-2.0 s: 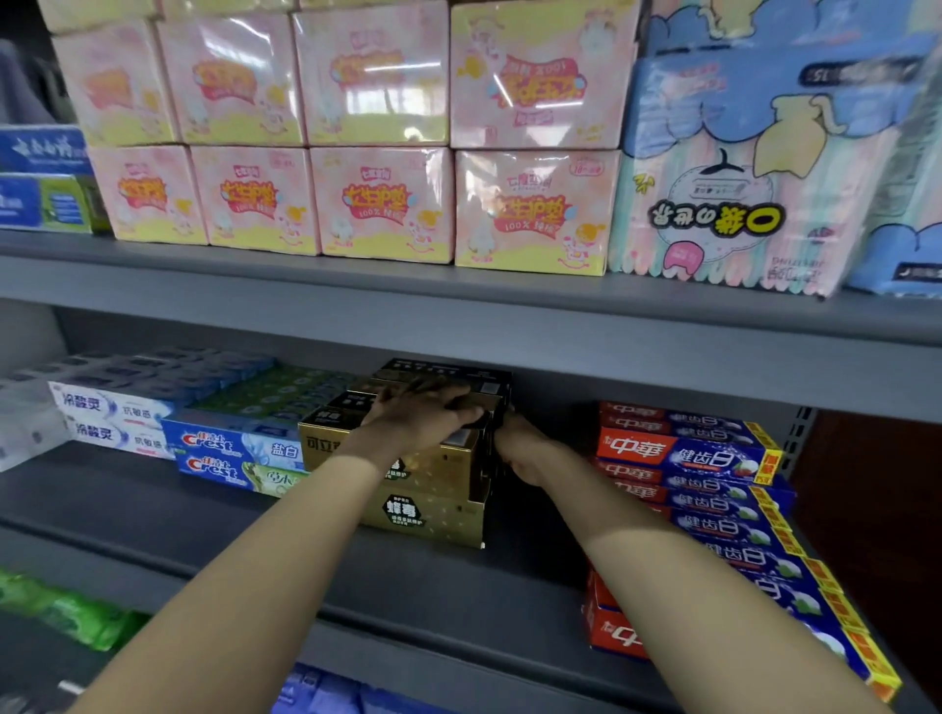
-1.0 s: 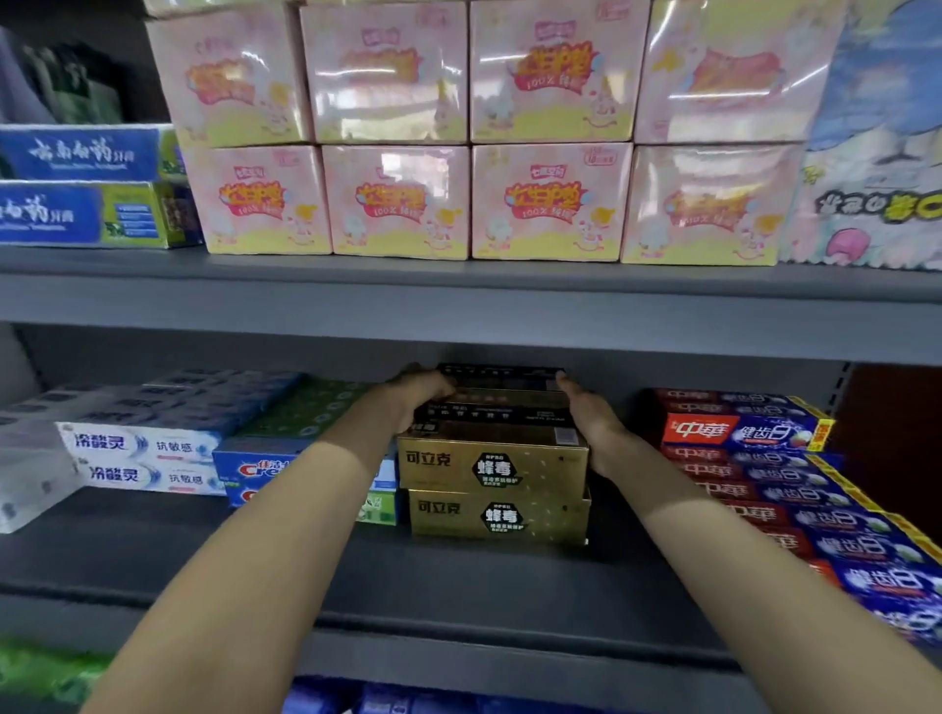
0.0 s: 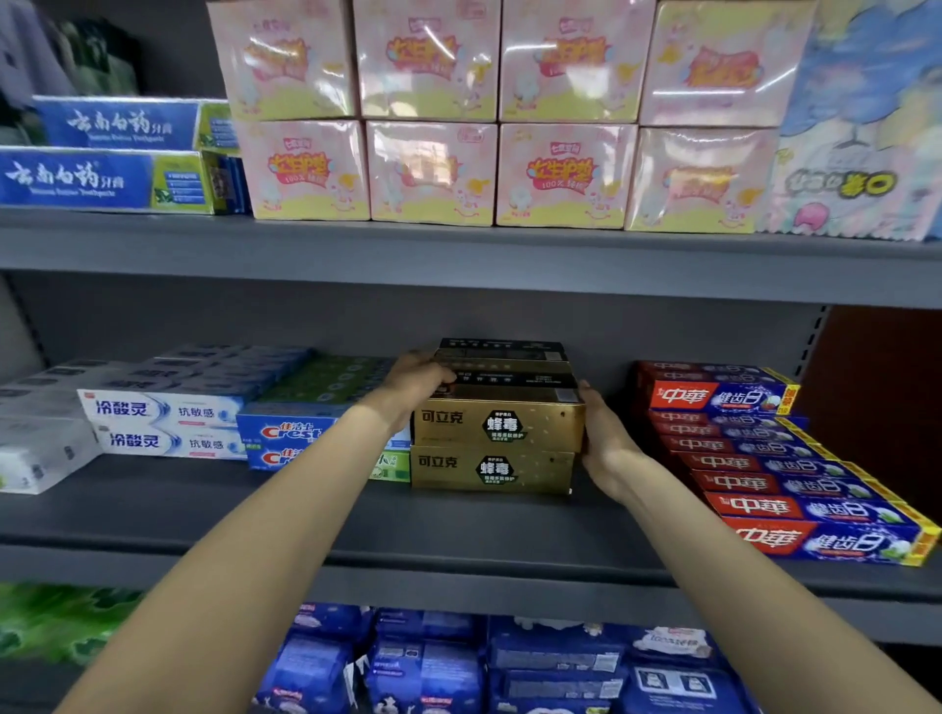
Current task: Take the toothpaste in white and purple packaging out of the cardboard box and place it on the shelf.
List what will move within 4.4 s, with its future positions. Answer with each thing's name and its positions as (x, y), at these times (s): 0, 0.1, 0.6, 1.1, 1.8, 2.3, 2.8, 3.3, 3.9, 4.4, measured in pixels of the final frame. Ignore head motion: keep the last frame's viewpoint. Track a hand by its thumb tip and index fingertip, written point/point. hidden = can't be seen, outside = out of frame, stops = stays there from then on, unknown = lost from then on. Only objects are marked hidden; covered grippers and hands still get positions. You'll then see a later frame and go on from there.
row of red and blue toothpaste boxes: (765, 462) (765, 462) (765, 462) (765, 462) (765, 462) (753, 463) (724, 463) (693, 463) (651, 457) (650, 456)
left hand: (454, 377)/(451, 362) (453, 372)/(448, 363) (447, 373)/(441, 372) (445, 365)/(442, 358) (607, 395)/(612, 376) (835, 540)/(788, 437) (829, 530)/(779, 438) (783, 528)/(745, 442) (727, 522)/(697, 446) (721, 520)/(691, 446)
right hand: (581, 380)/(544, 396) (582, 368)/(542, 389) (576, 363)/(537, 387) (545, 365)/(541, 377) (638, 391)/(629, 367) (824, 429)/(823, 412) (787, 431)/(782, 399) (755, 432)/(754, 403) (691, 422)/(707, 412) (689, 418)/(700, 414)

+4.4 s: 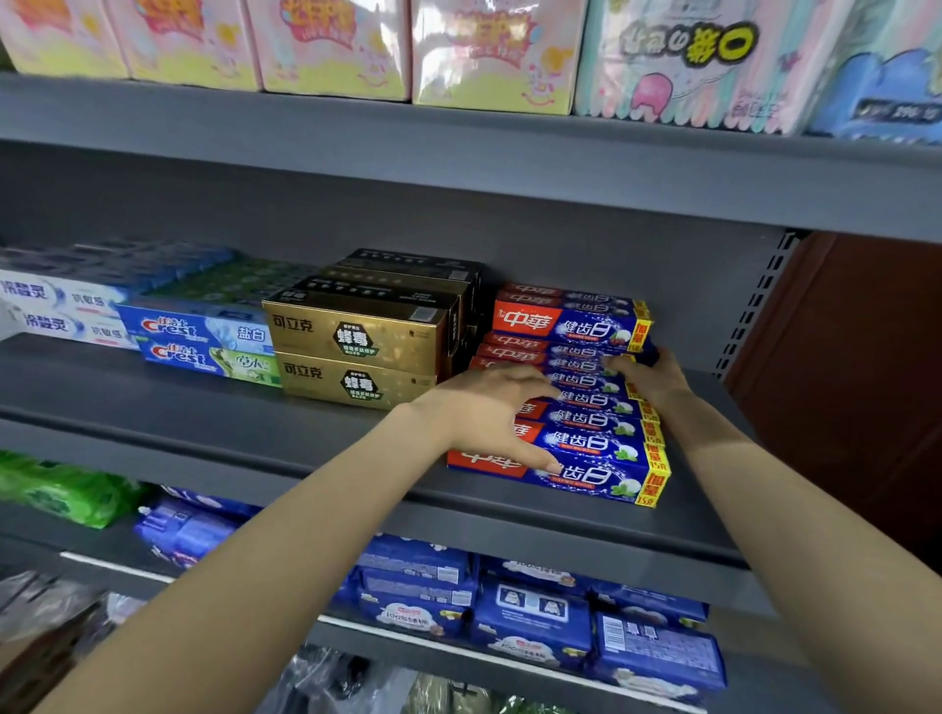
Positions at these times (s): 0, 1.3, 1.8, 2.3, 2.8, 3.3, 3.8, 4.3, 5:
row of red and blue toothpaste boxes: (567, 395) (548, 392) (548, 390) (544, 387) (535, 387) (543, 389) (543, 385) (540, 385) (542, 394)
left hand: (558, 461)/(565, 384) (538, 457)/(547, 383) (536, 458)/(547, 382) (529, 457)/(540, 382) (515, 455)/(530, 380) (528, 456)/(540, 382) (534, 461)/(542, 381) (485, 453)/(501, 387) (533, 348)/(530, 328)
right hand: (597, 357)/(629, 357) (584, 358)/(605, 346) (582, 357)/(598, 349) (596, 368)/(591, 371) (597, 372)/(582, 372) (600, 373)/(588, 378) (588, 384)/(590, 377) (539, 460)/(576, 395) (567, 356)/(593, 327)

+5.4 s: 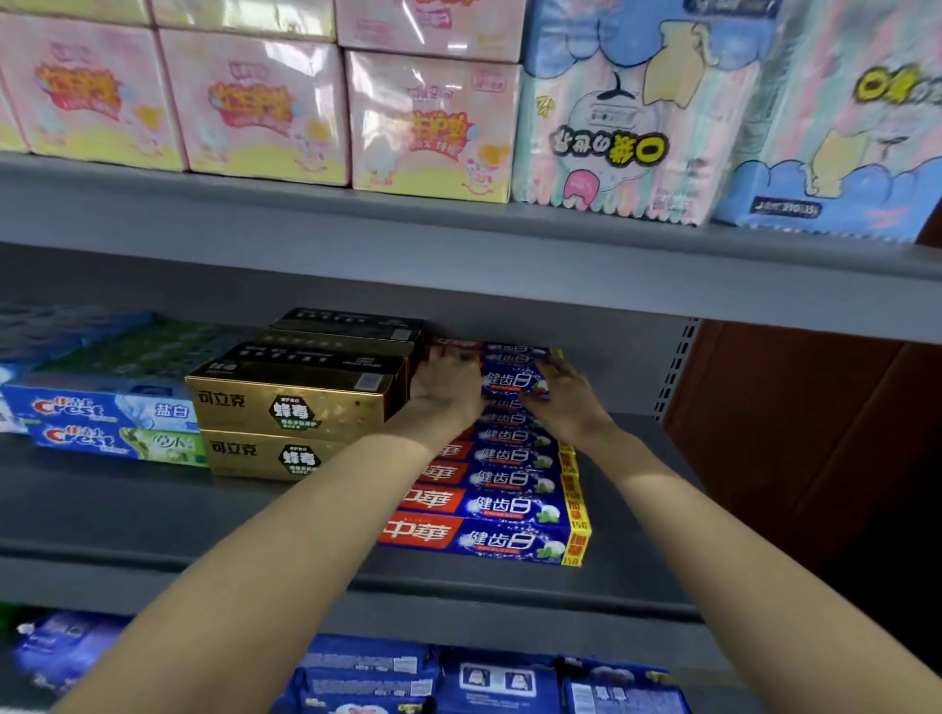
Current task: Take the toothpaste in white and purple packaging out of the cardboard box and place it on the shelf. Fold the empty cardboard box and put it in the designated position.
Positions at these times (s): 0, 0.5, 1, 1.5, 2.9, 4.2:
row of red and blue toothpaste boxes: (493, 453) (498, 453) (528, 434) (528, 434) hidden hidden
left hand: (482, 394)/(468, 357) (482, 384)/(493, 356) (220, 416)/(247, 415) outside unknown
right hand: (520, 389)/(536, 351) (519, 383)/(506, 365) (284, 459)/(279, 443) outside unknown

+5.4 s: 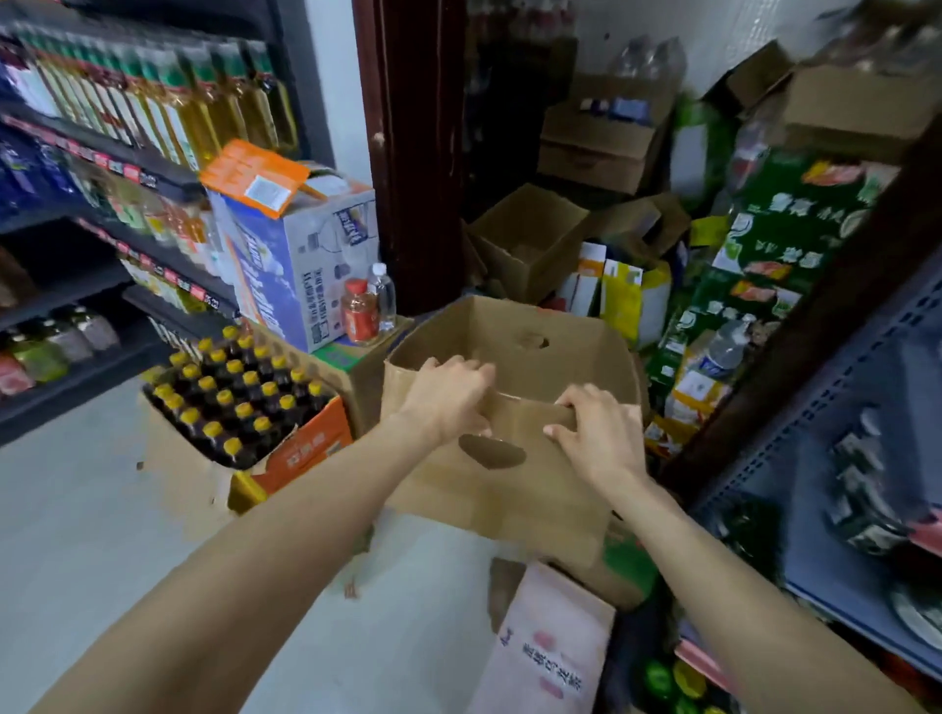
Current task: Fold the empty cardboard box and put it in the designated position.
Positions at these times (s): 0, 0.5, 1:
empty brown cardboard box: (515, 420) (499, 310) (494, 309)
left hand: (490, 419)/(487, 378) (472, 350)/(477, 331) (460, 341)/(465, 337)
right hand: (545, 417)/(554, 404) (510, 361)/(513, 358) (498, 358)/(496, 352)

